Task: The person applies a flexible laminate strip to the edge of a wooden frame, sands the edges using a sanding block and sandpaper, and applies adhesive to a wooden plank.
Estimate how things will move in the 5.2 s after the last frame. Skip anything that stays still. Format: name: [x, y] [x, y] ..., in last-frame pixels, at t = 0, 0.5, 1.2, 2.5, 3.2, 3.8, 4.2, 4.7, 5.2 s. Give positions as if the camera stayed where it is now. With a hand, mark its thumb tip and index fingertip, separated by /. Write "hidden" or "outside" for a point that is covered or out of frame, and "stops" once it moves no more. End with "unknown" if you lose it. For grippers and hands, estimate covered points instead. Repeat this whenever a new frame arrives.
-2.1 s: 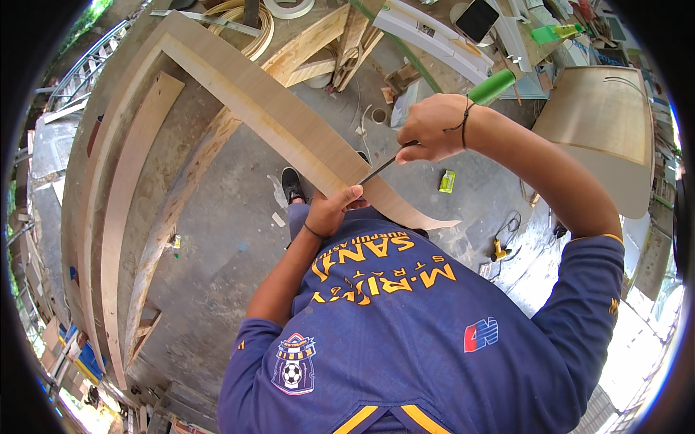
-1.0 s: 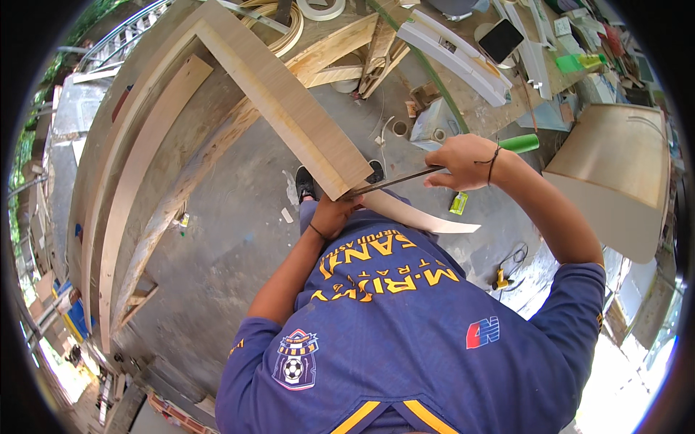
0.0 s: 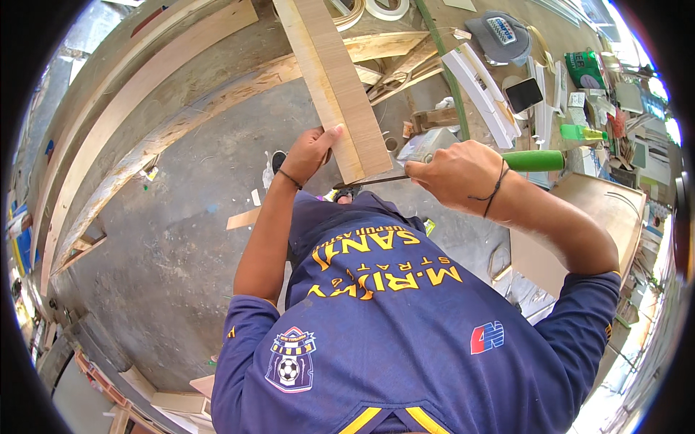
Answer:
green-handled metal file: [445, 170] [441, 166] [449, 165] [377, 34] [193, 55] [184, 58] stops
laminate strip with dark brown backing: hidden hidden hidden hidden [144, 278] [69, 248] [72, 218] [71, 92] [139, 39]
left hand: [338, 126]/[341, 147] [337, 132]/[341, 150] [335, 126]/[340, 145] [180, 153]/[195, 153] [99, 324]/[89, 292] unknown
right hand: [428, 181]/[429, 177] [417, 180]/[417, 175] [424, 177]/[425, 173] [392, 48]/[389, 23] [206, 61]/[205, 50] [120, 176]/[92, 155] [102, 154]/[81, 132] [102, 48]/[92, 41] [150, 22]/[140, 17]

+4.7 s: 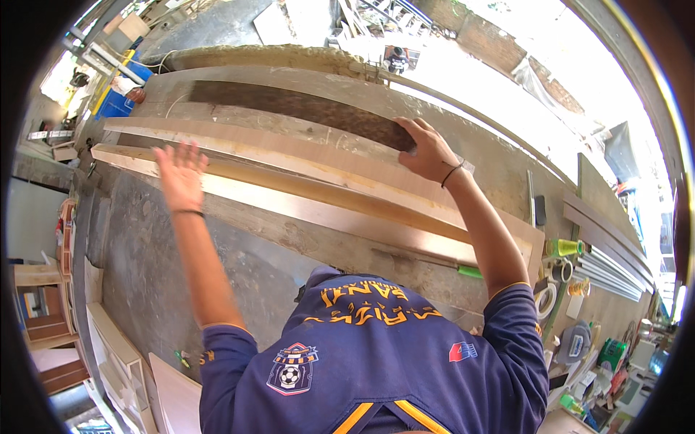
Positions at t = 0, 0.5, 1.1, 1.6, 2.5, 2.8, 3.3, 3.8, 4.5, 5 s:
green-handled metal file: [443, 265] [443, 265] [443, 265] [427, 270] hidden hidden hidden hidden hidden hidden
laminate strip with dark brown backing: [309, 107] [383, 121] [371, 125] stops
long wooden plank: [293, 200] [293, 200] [314, 209] [316, 210] [283, 211] [288, 190] [291, 188] [287, 172] [289, 169] [285, 166]
left hand: [155, 153]/[170, 151] [259, 224]/[245, 219] [289, 205]/[282, 171] [281, 214]/[284, 173] [286, 227]/[281, 188] [300, 216]/[294, 176] [299, 216]/[294, 176] [299, 207]/[296, 167] [304, 199]/[303, 157] [304, 198]/[297, 153]
right hand: [402, 155]/[396, 122] [418, 139]/[412, 115] [424, 275]/[423, 253] [423, 275]/[418, 267] [458, 172]/[457, 161] [405, 250]/[407, 207] [408, 249]/[407, 212] [401, 246]/[402, 210] [406, 233]/[405, 199] [405, 231]/[405, 197]

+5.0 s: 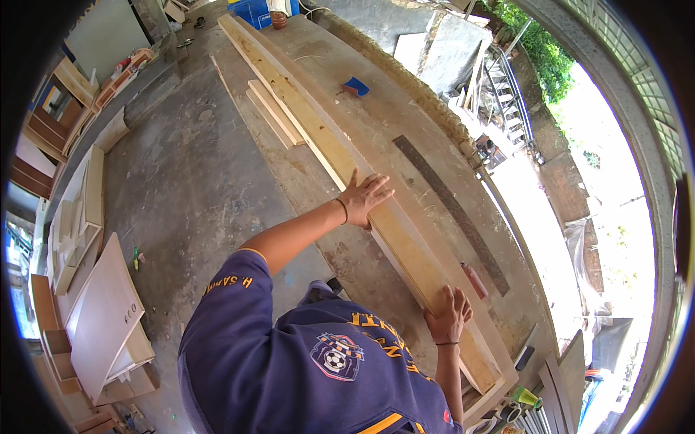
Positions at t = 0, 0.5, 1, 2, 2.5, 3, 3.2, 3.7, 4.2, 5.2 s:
long wooden plank: [356, 184] [261, 54] stops
glue bottle wrapped in white paper: [278, 10] [278, 10] [278, 10] [278, 10] [278, 10] [278, 10] [280, 10] [274, 10] [279, 9] [251, 14]
glue-stained white spreader: hidden hidden hidden hidden outside outside outside [299, 4] [354, 6] [272, 77]
left hand: [369, 230]/[390, 191] [331, 231]/[331, 220] [247, 293]/[243, 289] [182, 133]/[180, 130] [243, 36]/[238, 31] [282, 17]/[274, 8] [287, 14]/[279, 6] [281, 20]/[290, 4] [280, 20]/[296, 5] [251, 19]/[273, 20]
right hand: [427, 312]/[446, 288] [418, 305]/[442, 281] [328, 284]/[327, 265] [208, 142]/[211, 135] [235, 98]/[241, 97] [238, 71]/[246, 69] [239, 63]/[247, 62] [250, 11]/outside outside [248, 53]/[262, 51]

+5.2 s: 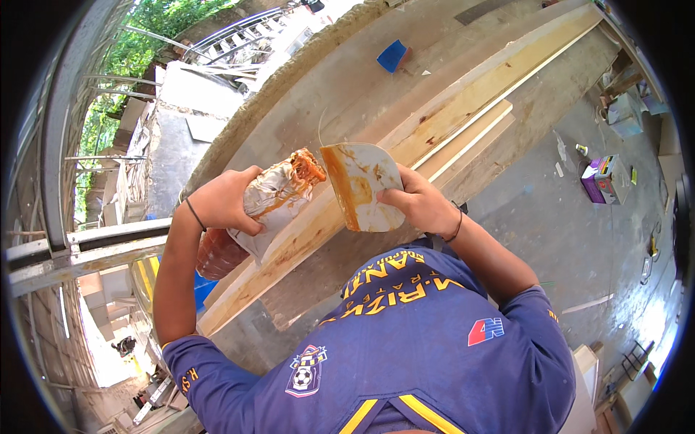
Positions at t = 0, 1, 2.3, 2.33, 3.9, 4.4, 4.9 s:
glue bottle wrapped in white paper: [264, 210] [269, 207] [232, 161] [232, 159] [238, 160] stops
glue-stained white spreader: [363, 187] [355, 192] [478, 140] [480, 142] [230, 106] [200, 139] [191, 158]
left hand: [259, 227]/[262, 183] [260, 227]/[259, 185] [241, 155]/[209, 154] [242, 156]/[209, 154] [349, 339]/[343, 342] [369, 318]/[366, 324] [411, 352]/[407, 352]
right hand: [379, 196]/[363, 173] [379, 207]/[363, 183] [503, 156]/[481, 143] [504, 157]/[483, 145] [258, 98]/[248, 88] [233, 127]/[201, 140] [281, 236]/[260, 235]

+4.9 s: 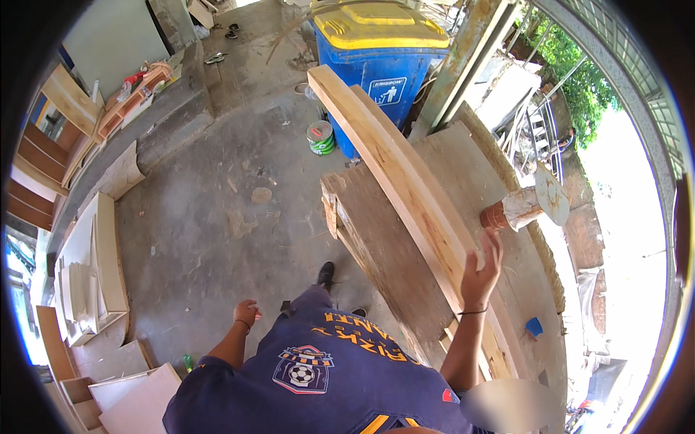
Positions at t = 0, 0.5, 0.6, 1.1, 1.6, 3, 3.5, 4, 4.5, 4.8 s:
long wood-grain laminate strip with brown backing: [320, 22] [320, 22] [320, 22] [320, 22] [335, 20] [46, 235] [124, 183] [136, 223] [186, 201] [195, 179]
left hand: [258, 306]/[256, 300] [239, 267]/[233, 257] [226, 255]/[220, 246] [216, 203]/[212, 200] [212, 160]/[212, 159] [223, 150]/[235, 138] [161, 164]/[175, 150] [199, 134]/[209, 134] [218, 93]/[223, 103] [222, 95]/[226, 102]
right hand: [474, 252]/[482, 233] [348, 129]/[347, 117] [324, 100]/[324, 90] [333, 15]/[336, 16] [338, 17]/[340, 22] [58, 257]/[67, 264] [140, 214]/[141, 220] [169, 282]/[180, 295] [234, 274]/[244, 284] [207, 287]/[231, 311]

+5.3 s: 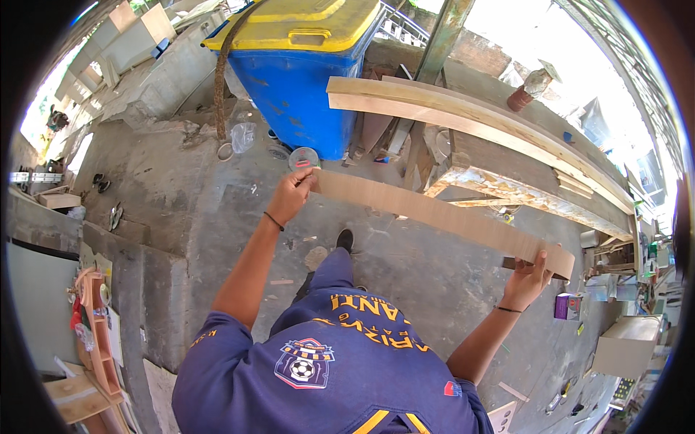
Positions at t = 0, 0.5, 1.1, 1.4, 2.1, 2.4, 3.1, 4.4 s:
long wood-grain laminate strip with brown backing: [462, 221] [460, 112] [435, 84] stops
left hand: [315, 177]/[320, 173] [328, 107]/[330, 103] [326, 108]/[326, 92] [329, 111]/[327, 97] stops
right hand: [544, 252]/[556, 244] [532, 132]/[551, 134] [497, 86]/[518, 84] [497, 86]/[519, 84] [494, 82]/[517, 79] [494, 82]/[515, 78] [493, 80]/[512, 77] [490, 80]/[510, 76]

